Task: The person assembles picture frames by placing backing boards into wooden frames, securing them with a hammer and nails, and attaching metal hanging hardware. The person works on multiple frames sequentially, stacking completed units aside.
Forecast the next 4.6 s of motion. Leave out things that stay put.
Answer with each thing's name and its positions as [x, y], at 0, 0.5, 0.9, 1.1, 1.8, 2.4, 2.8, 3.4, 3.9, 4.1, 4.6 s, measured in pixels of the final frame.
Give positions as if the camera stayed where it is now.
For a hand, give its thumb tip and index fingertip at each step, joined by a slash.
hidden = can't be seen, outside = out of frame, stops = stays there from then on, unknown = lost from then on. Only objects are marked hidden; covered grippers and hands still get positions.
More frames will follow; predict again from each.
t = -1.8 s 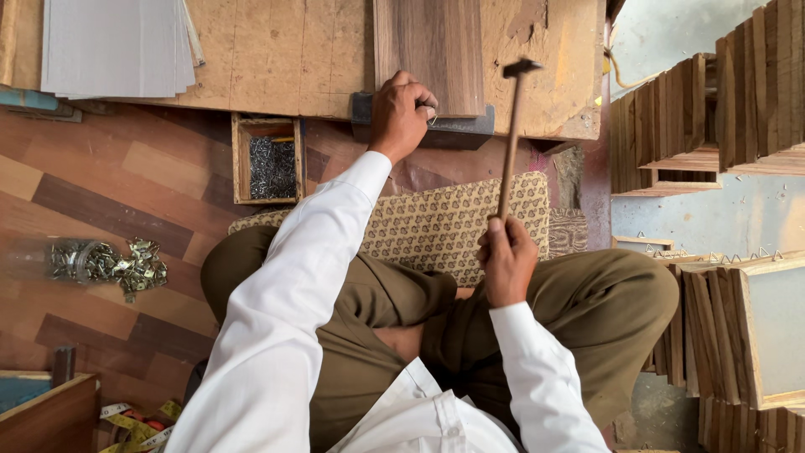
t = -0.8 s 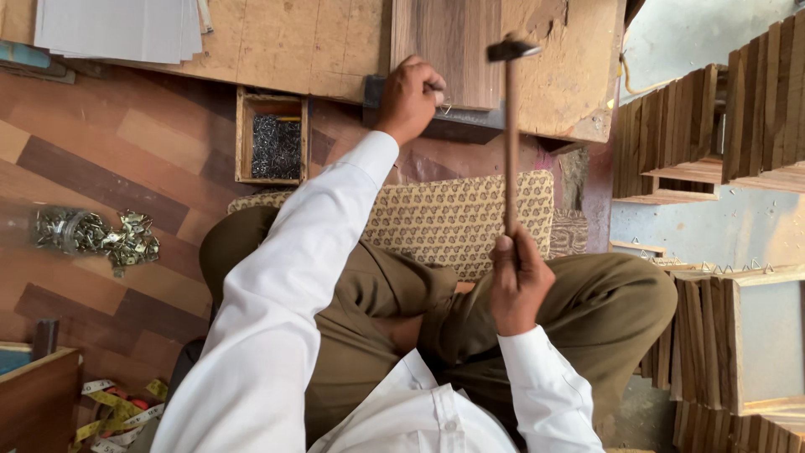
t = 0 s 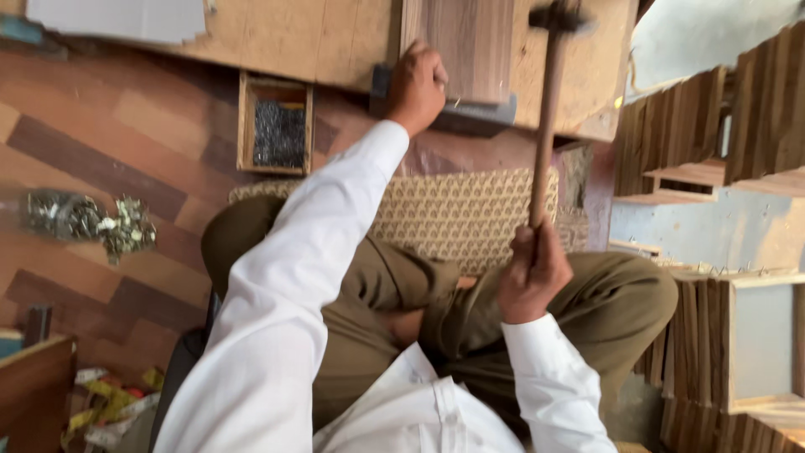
small hammer with wooden handle: [546, 132] [484, 161] [536, 168] [531, 169] [523, 185] [515, 199] stops
picture frame with wood-grain backing: [458, 45] [457, 30] [460, 28] [465, 24] [565, 164] [799, 368] [785, 364] [784, 349] stops
open wooden frame: outside outside outside outside outside hidden hidden outside [685, 18] [535, 19] [496, 54]
left hand: [436, 77]/[435, 77] [434, 80]/[436, 78] [452, 112]/[457, 97] [455, 97]/[456, 103] [498, 127]/[487, 97] [584, 235]/[590, 208] [456, 199]/[459, 173] [423, 179]/[420, 163] [433, 146]/[432, 132] [383, 78]/[398, 70] [397, 95]/[402, 67]
right hand: [519, 229]/[523, 217] [493, 227]/[500, 225] [508, 214]/[500, 214] [507, 213]/[508, 207] [552, 236]/[547, 235] [787, 434]/[782, 422] [757, 412]/[780, 421] outside [690, 151]/[698, 139] [580, 158]/[584, 141] [546, 150]/[545, 137]

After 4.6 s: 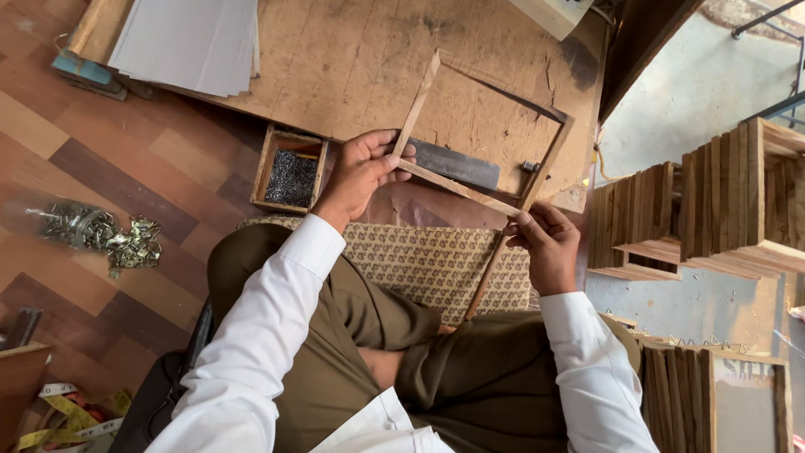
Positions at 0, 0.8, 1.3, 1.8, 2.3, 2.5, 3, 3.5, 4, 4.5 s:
open wooden frame: [483, 133] [473, 150] [443, 145] [441, 146] [459, 131] [453, 130] [443, 121] [446, 121] [446, 123] [443, 146]
grey backing board: [182, 42] [182, 42] [182, 42] [182, 42] [182, 42] [182, 42] [182, 42] [180, 26] [175, 21] [290, 28]
left hand: [397, 155]/[402, 134] [388, 157]/[394, 145] [399, 173]/[401, 170] [399, 193]/[394, 187] [398, 192]/[401, 179] [398, 184]/[396, 170] [384, 157]/[382, 149] [220, 79]/[215, 91] [202, 81]/[197, 85] [294, 93]/[282, 88]
right hand: [522, 212]/[521, 202] [522, 223]/[523, 213] [486, 207]/[486, 199] [478, 210]/[488, 199] [485, 205]/[482, 199] [487, 199]/[485, 191] [480, 185]/[486, 177] [472, 183]/[484, 174] [481, 179]/[480, 173] [414, 194]/[407, 191]

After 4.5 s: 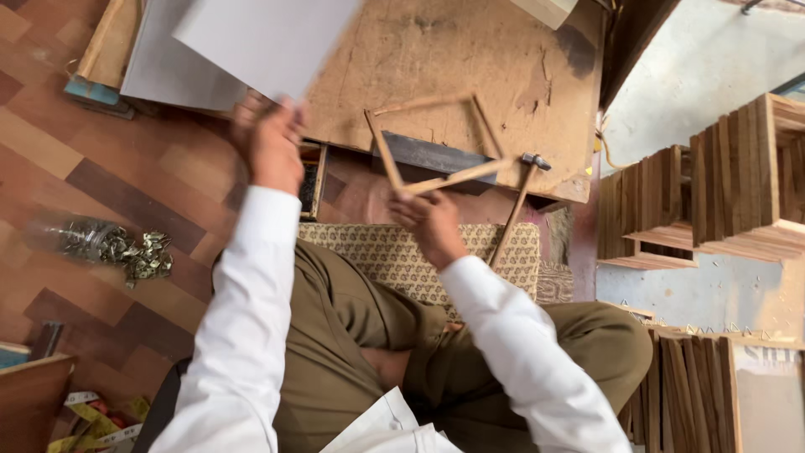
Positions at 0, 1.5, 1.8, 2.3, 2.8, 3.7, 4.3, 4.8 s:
open wooden frame: [438, 143] [435, 169] [420, 162] [422, 161] [412, 138] [389, 77] [417, 159] [421, 160]
grey backing board: [270, 35] [452, 121] [441, 112] [434, 110] [417, 88] [405, 111] [427, 102] [431, 106]
left hand: [285, 100]/[273, 95] [376, 153]/[380, 148] [364, 146]/[362, 138] [367, 144]/[362, 136] [367, 113]/[355, 102] [372, 96]/[358, 79] [369, 152]/[359, 120] [367, 144]/[364, 134]
right hand: [411, 193]/[404, 190] [495, 175]/[499, 170] [480, 172]/[480, 166] [478, 171]/[482, 163] [476, 165]/[486, 157] [508, 137]/[506, 133] [475, 171]/[480, 158] [473, 170]/[476, 166]

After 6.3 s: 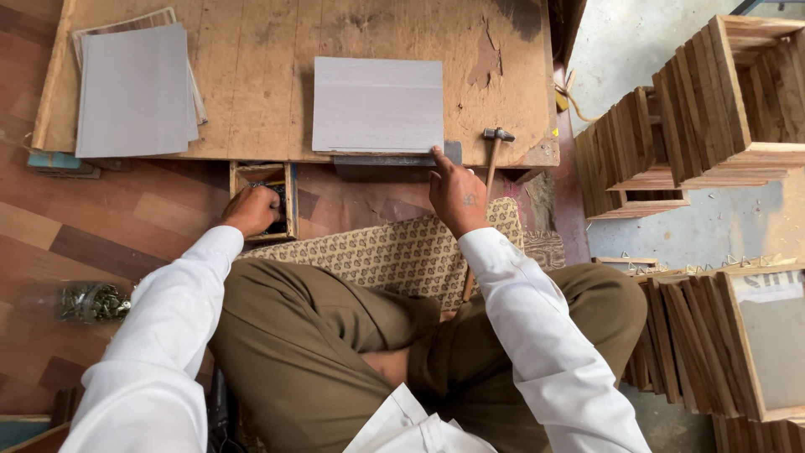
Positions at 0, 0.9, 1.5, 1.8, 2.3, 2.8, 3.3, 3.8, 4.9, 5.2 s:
small hammer with wooden handle: [488, 195] [488, 195] [488, 195] [483, 199] [463, 201] [468, 188] [468, 172] [456, 189] [437, 201] [415, 198]
open wooden frame: [377, 151] hidden hidden hidden hidden hidden hidden hidden [384, 152] [415, 145]
grey backing board: [377, 104] [394, 111] [377, 104] [376, 104] [372, 102] [372, 105] [374, 107] [371, 102] [375, 104] [393, 100]
left hand: [276, 214]/[277, 209] [299, 168]/[305, 161] [425, 147]/[425, 148] [422, 145]/[424, 147] [424, 149]/[430, 148] [428, 146]/[428, 149] [411, 142]/[413, 143] [413, 144]/[415, 145] [329, 149]/[326, 137] [364, 157]/[358, 147]
right hand: [435, 174]/[435, 146] [435, 178]/[436, 149] [446, 184]/[462, 154] [468, 237]/[485, 212] [464, 251]/[464, 244] [473, 246]/[480, 230] [473, 240]/[481, 223] [468, 247]/[474, 238] [448, 246]/[455, 254] [430, 242]/[435, 236]

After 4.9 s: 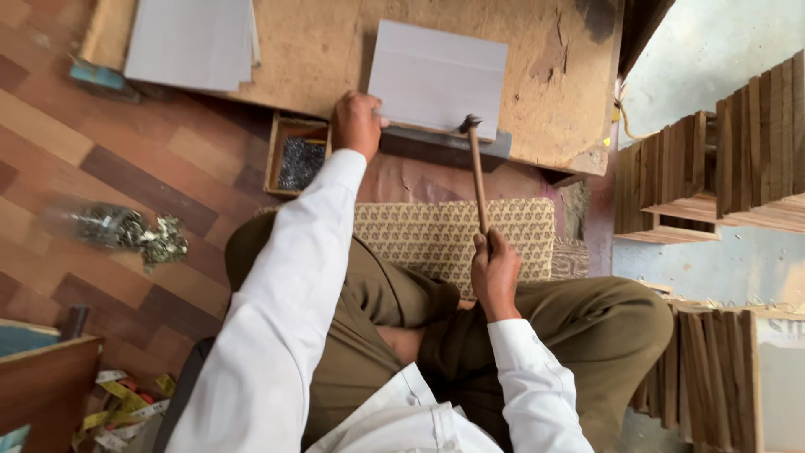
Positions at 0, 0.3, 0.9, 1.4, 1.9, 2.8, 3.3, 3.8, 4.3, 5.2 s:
small hammer with wooden handle: [479, 189] [459, 182] [459, 181] [460, 180] [459, 178] [462, 183] [458, 178] [458, 178] [456, 178] [463, 179]
open wooden frame: [434, 130] [468, 127] stops
grey backing board: [438, 78] [457, 77] [459, 80] [459, 80] [459, 80] [459, 80] [459, 80] [458, 77] stops
left hand: [377, 116]/[377, 103] [411, 131]/[407, 120] [299, 176]/[315, 169] [312, 168]/[312, 166] [318, 140]/[321, 137] [317, 154]/[316, 150] [392, 119]/[395, 117] [417, 126]/[417, 125] stops
right hand: [480, 235]/[484, 244] [463, 228]/[468, 223] [462, 228]/[465, 221] [462, 227]/[467, 219] [463, 227]/[467, 222] [461, 231]/[462, 225] [461, 228]/[467, 222] [460, 228]/[465, 222] [467, 231]/[473, 223] [476, 227]/[483, 221]

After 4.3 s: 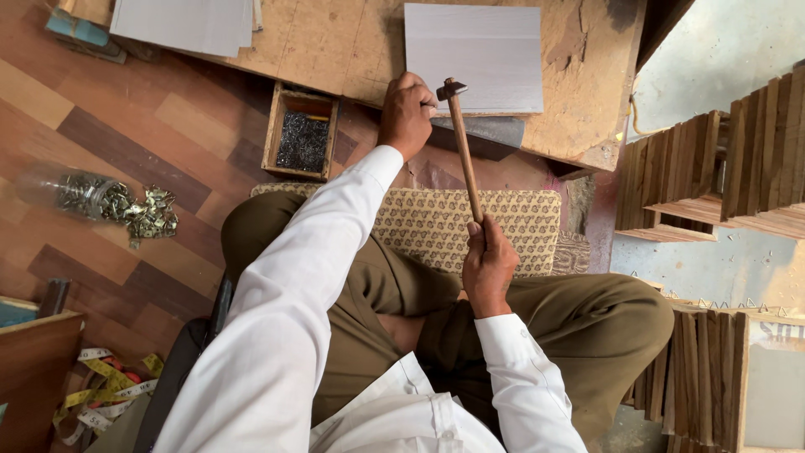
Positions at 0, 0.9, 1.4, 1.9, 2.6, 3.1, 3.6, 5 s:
small hammer with wooden handle: [467, 166] [470, 169] [455, 141] [469, 155] [502, 142] [546, 186] [560, 189] [560, 189]
grey backing board: [473, 58] [472, 56] [474, 51] [470, 50] [470, 54] [467, 63] [485, 101] [458, 69]
left hand: [429, 108]/[430, 108] [428, 105]/[429, 107] [418, 97]/[415, 91] [416, 95]/[416, 93] [410, 91]/[412, 93] [419, 107]/[410, 98] [429, 99]/[413, 79] [390, 91]/[385, 92]
right hand: [474, 222]/[480, 214] [483, 218]/[490, 212] [487, 202]/[496, 188] [492, 211]/[498, 205] [502, 217]/[507, 207] [529, 213]/[512, 213] [467, 194]/[487, 178] [516, 134]/[522, 126]

